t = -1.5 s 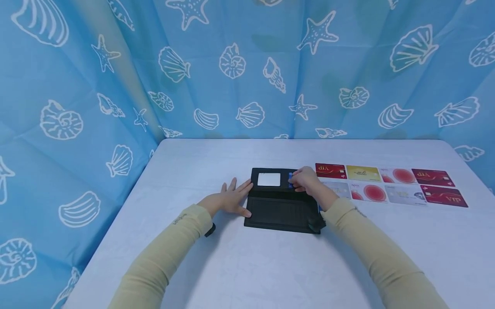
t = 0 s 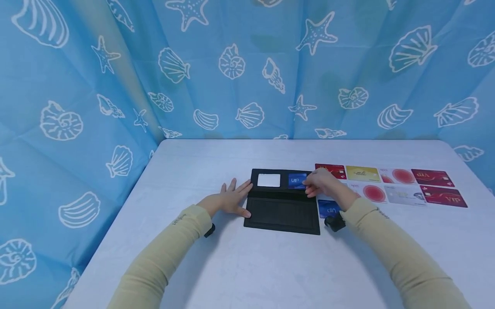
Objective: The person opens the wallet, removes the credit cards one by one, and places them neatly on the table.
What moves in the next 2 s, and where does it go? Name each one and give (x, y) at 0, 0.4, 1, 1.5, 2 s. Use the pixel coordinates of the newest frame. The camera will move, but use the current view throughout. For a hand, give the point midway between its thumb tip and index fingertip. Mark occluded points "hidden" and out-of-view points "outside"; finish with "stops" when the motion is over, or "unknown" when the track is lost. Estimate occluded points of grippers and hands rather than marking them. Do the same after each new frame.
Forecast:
blue VIP card: (299, 180) (301, 180) (307, 179) (315, 178) (329, 182)
right hand: (306, 180) (309, 179) (322, 176) (329, 177) (343, 181)

